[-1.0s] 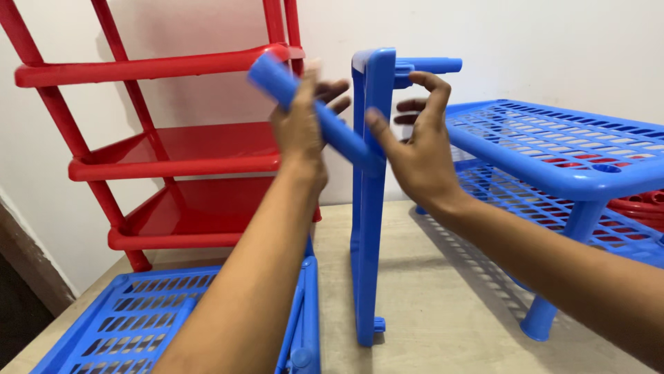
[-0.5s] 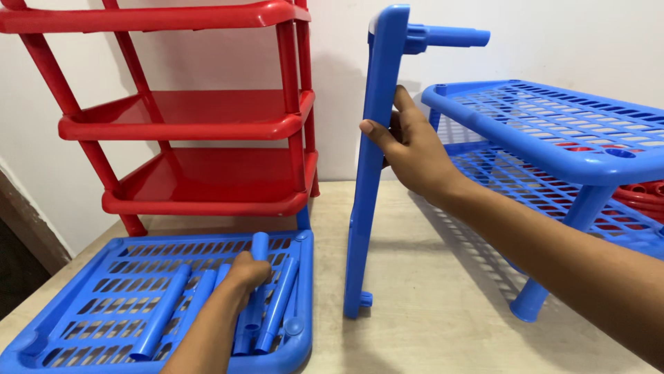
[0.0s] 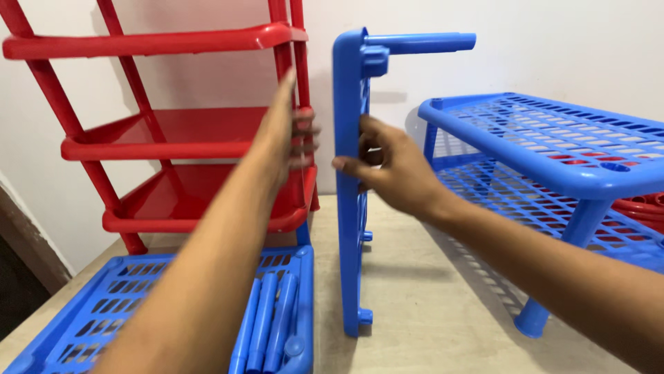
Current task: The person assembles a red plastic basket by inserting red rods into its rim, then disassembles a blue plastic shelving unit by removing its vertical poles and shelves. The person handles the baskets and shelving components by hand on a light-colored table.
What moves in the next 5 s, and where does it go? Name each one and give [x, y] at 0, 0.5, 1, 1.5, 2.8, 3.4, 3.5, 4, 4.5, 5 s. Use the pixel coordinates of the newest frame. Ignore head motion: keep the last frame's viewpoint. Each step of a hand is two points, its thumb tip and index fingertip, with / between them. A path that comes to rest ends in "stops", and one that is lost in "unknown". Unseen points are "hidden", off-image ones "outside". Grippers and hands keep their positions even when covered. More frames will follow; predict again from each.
blue perforated shelf tray: [353, 187] [335, 121] [353, 189] [354, 222] [356, 227] stops
blue plastic pole: [420, 44] [406, 7] [404, 117] [413, 236] [424, 252] [417, 257] stops
left hand: [289, 86]/[308, 123] [344, 22]/[326, 52] [346, 110]/[341, 156] [348, 182]/[343, 216] [359, 186]/[355, 212] [349, 189]/[349, 223] [349, 189]/[349, 222] [349, 188]/[349, 221] [349, 188]/[348, 224] [343, 187]/[343, 212]
right hand: [334, 163]/[335, 140] [356, 237]/[350, 227] [404, 104]/[427, 92] [395, 247]/[421, 256] [412, 266]/[430, 251] [410, 279]/[410, 276] [411, 277]/[413, 267] [405, 261]/[411, 273] [412, 272]/[415, 250] [392, 252]/[388, 274]

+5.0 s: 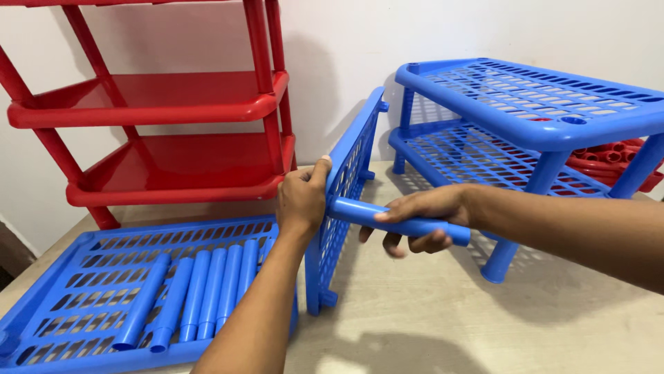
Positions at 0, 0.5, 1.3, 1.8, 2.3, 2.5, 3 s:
blue perforated shelf tray: [343, 195] [343, 201] [341, 204] [338, 218] [369, 232] [384, 246] [364, 251]
blue plastic pole: [399, 221] [398, 214] [401, 213] [418, 196] [372, 222] [349, 236] [262, 263]
left hand: [325, 156]/[325, 181] [322, 156]/[325, 188] [310, 156]/[318, 183] [285, 188]/[307, 217] [305, 253]/[331, 263] [314, 269]/[327, 283] [254, 269]/[264, 277]
right hand: [375, 219]/[371, 241] [379, 229]/[373, 197] [375, 224]/[360, 195] [400, 201]/[409, 166] [355, 227]/[365, 200] [338, 229]/[346, 214] [287, 249]/[290, 253]

